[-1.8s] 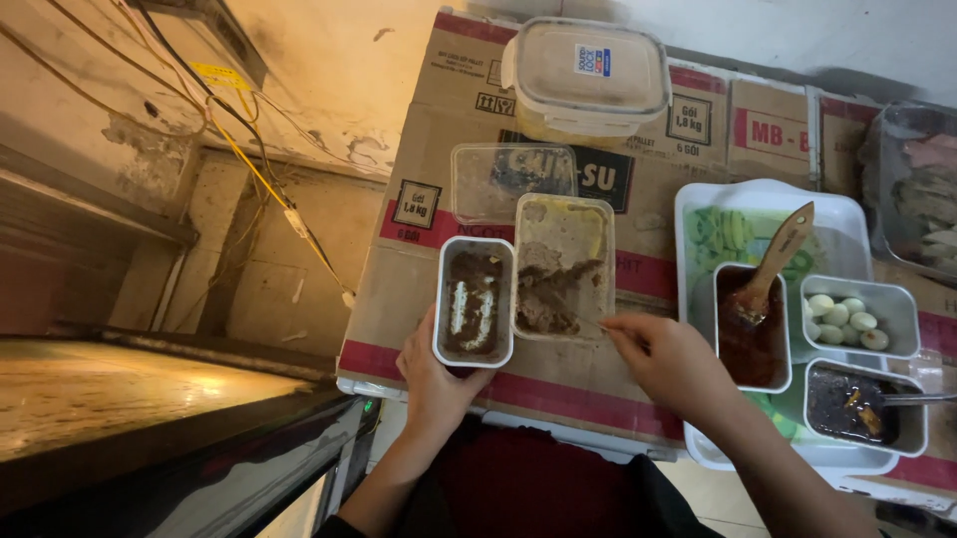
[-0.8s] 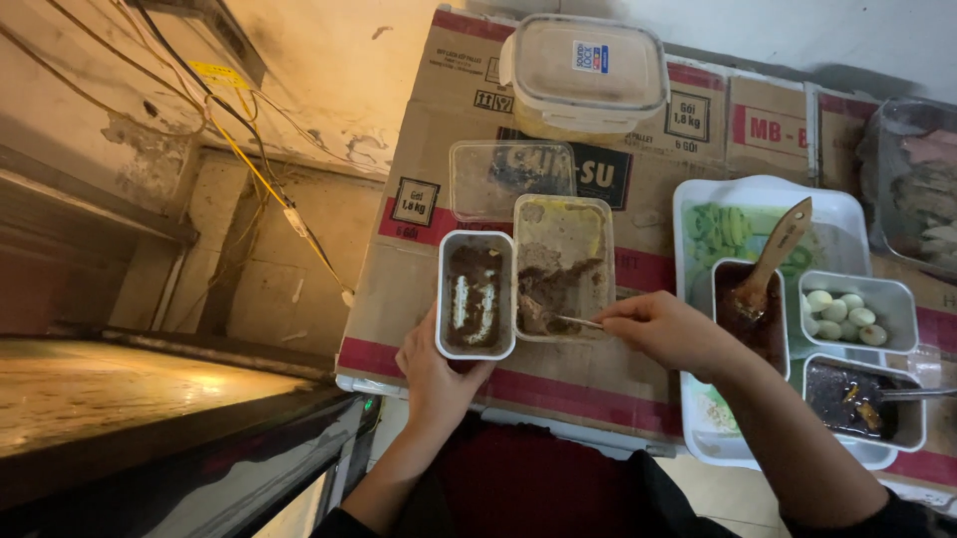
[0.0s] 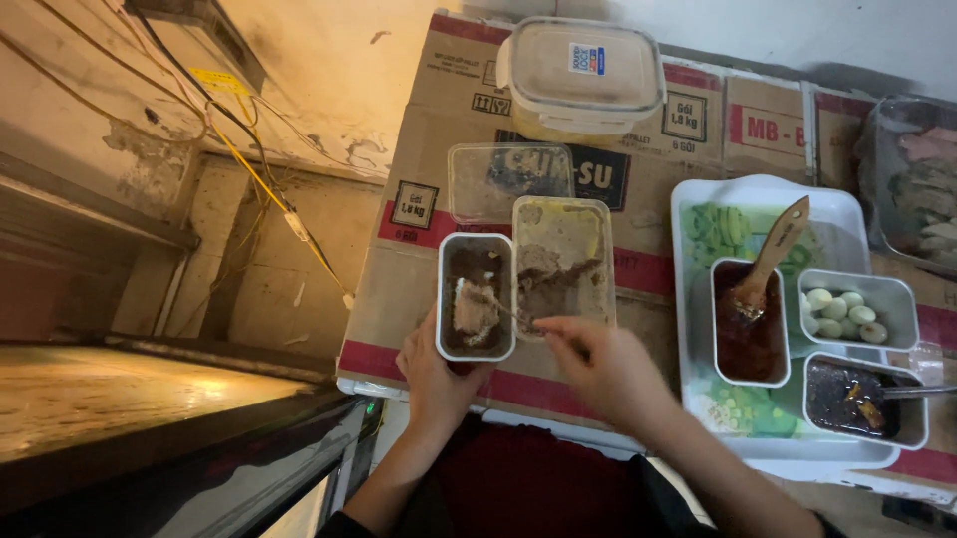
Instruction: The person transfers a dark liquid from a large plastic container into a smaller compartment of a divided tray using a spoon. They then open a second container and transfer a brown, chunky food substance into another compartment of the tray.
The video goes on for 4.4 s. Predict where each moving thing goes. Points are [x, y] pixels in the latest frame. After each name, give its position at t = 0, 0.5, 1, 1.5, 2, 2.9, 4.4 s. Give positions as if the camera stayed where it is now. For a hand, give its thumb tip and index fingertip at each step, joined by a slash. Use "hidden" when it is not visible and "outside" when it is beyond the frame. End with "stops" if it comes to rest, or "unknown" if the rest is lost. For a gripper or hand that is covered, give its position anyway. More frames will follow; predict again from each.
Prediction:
metal spoon: [502, 309] [532, 305] [577, 270] [562, 268] [561, 281] [572, 307] [501, 297]
left hand: [502, 364]/[442, 299] [501, 361]/[444, 298] [524, 405]/[522, 385] [559, 372]/[564, 328] [555, 372]/[561, 321] [553, 380]/[563, 323] [481, 396]/[496, 360]
right hand: [554, 347]/[541, 333] [584, 340]/[564, 333] [621, 315]/[606, 287] [609, 301]/[590, 281] [593, 294]/[574, 284] [608, 307]/[587, 309] [548, 330]/[531, 319]

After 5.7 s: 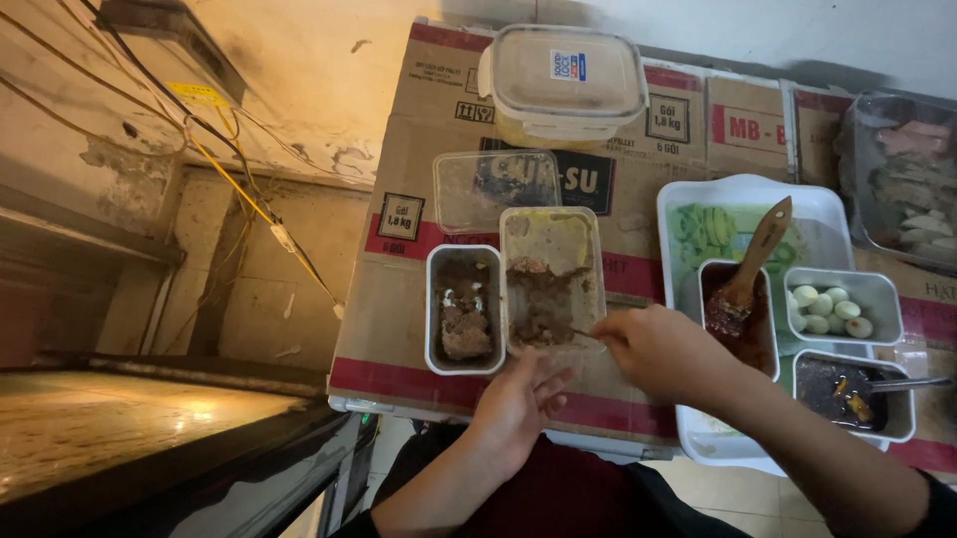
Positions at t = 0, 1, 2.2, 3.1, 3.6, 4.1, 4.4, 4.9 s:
metal spoon: [570, 330] [574, 324] [488, 341] [520, 309] [570, 288] [579, 287] [576, 287] [572, 280]
left hand: [529, 349]/[552, 350] [540, 365]/[552, 354] [424, 358]/[463, 363] [465, 392]/[477, 370] [539, 344]/[551, 343] [540, 346]/[552, 345] [539, 350]/[545, 346] [543, 351]/[544, 354]
right hand: [610, 338]/[592, 336] [623, 336]/[598, 337] [524, 396]/[527, 383] [563, 370]/[549, 349] [602, 324]/[596, 300] [613, 325]/[605, 304] [608, 322]/[597, 302] [599, 295]/[587, 289]

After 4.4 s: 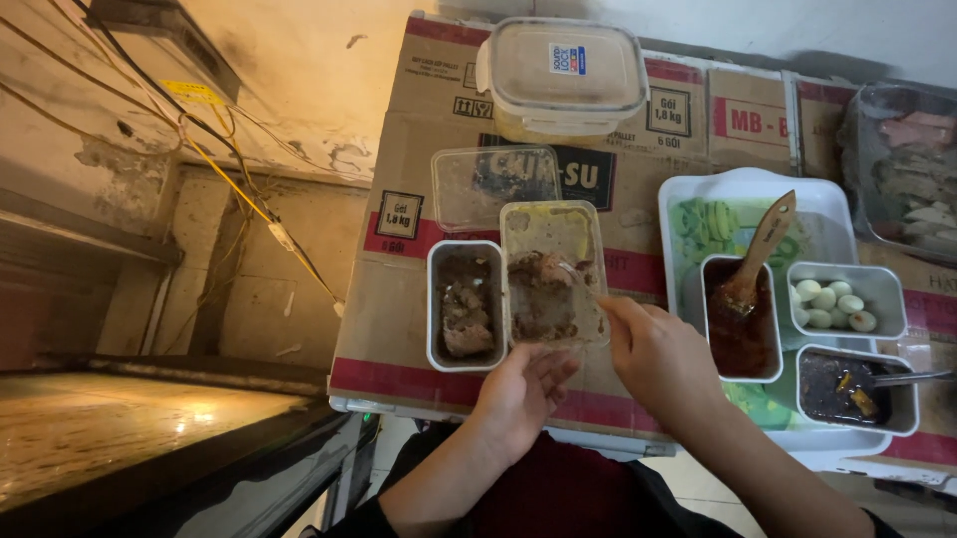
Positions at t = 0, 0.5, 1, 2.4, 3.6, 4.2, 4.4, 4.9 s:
metal spoon: [580, 285] [576, 278] [577, 321] [591, 311] [487, 307] [498, 324] [505, 329] [511, 333]
left hand: [542, 349]/[549, 345] [547, 350]/[547, 354] [547, 357]/[555, 358] [557, 359]/[562, 352] [546, 358]/[556, 351] [409, 367]/[405, 354] [397, 333]/[384, 319] [396, 328]/[390, 325]
right hand: [613, 321]/[601, 301] [603, 294]/[591, 287] [606, 325]/[588, 319] [647, 325]/[616, 323] [524, 355]/[519, 339] [533, 363]/[523, 357] [540, 368]/[528, 358] [546, 379]/[537, 366]

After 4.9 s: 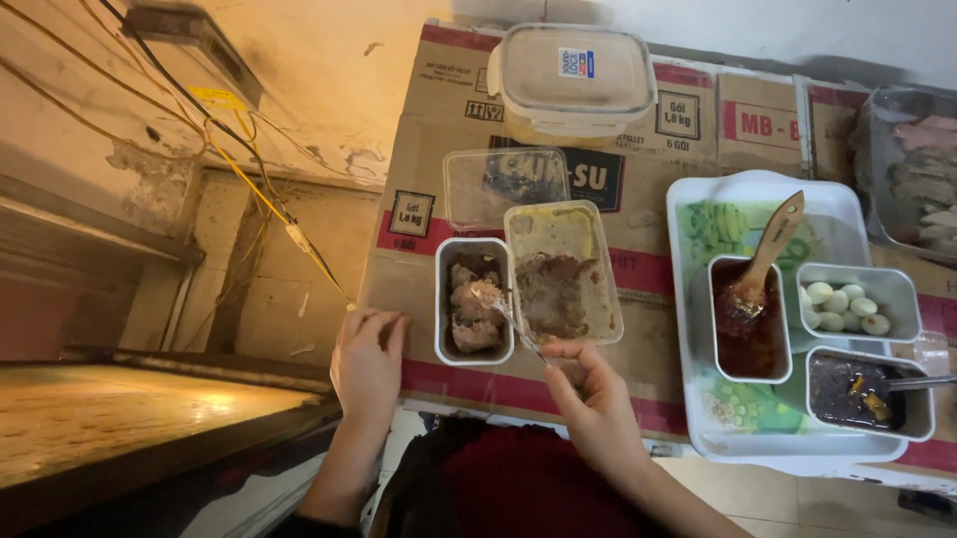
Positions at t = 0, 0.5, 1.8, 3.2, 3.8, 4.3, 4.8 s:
metal spoon: [516, 324] [516, 322] [575, 302] [579, 332] [560, 339] [585, 331] [559, 292]
left hand: [405, 320]/[399, 318] [455, 328]/[472, 304] [488, 384]/[501, 352] [548, 415]/[514, 330] [547, 415]/[513, 323] [568, 421]/[519, 326] [541, 410]/[493, 317]
right hand: [549, 369]/[541, 357] [540, 364]/[533, 349] [612, 352]/[610, 340] [612, 333]/[602, 341] [592, 346]/[573, 352] [636, 345]/[610, 346] [603, 337]/[579, 326]

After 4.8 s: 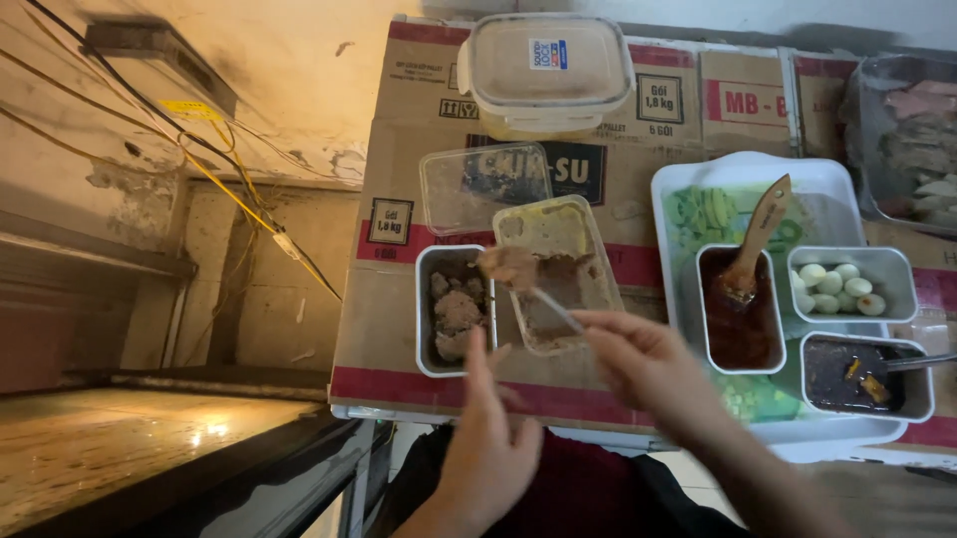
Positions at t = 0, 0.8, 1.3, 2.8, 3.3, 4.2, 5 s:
metal spoon: [541, 297] [474, 332] [489, 314] [572, 337] [586, 327] [567, 334] [578, 331]
left hand: [529, 420]/[474, 329] [445, 367]/[414, 318] [450, 365]/[423, 315] [529, 406]/[532, 347] [522, 410]/[535, 346] stops
right hand: [588, 343]/[564, 331] [493, 367]/[480, 344] [525, 366]/[513, 340] [595, 340]/[592, 349] [617, 327]/[613, 344] [601, 343]/[605, 346] [621, 332]/[612, 345]

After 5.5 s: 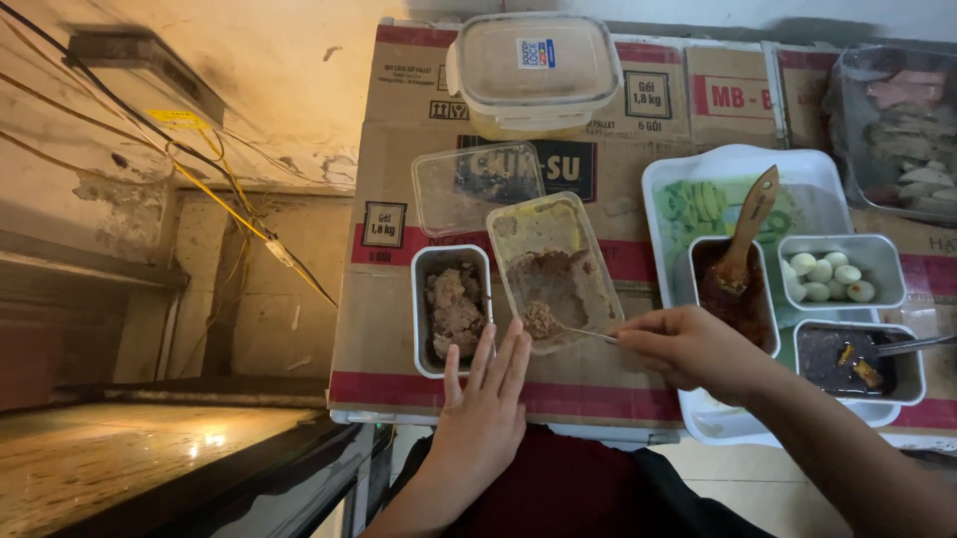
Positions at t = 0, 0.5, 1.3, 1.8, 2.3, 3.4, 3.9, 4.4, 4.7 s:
metal spoon: [571, 329] [517, 320] [494, 347] [497, 352] [536, 351] [475, 340] [463, 355] [483, 332] [490, 343]
left hand: [518, 403]/[525, 336] [487, 391]/[479, 331] [492, 386]/[479, 326] [494, 389]/[479, 325] [495, 380]/[466, 317] [374, 338]/[437, 311] [369, 341]/[445, 319] [390, 347]/[425, 334] [502, 386]/[482, 324]
right hand: [622, 338]/[605, 346] [575, 350]/[555, 351] [537, 372]/[521, 370] [541, 382]/[524, 377] [579, 395]/[564, 377] [525, 399]/[512, 369] [521, 409]/[506, 377] [533, 388]/[521, 358] [529, 388]/[518, 361]

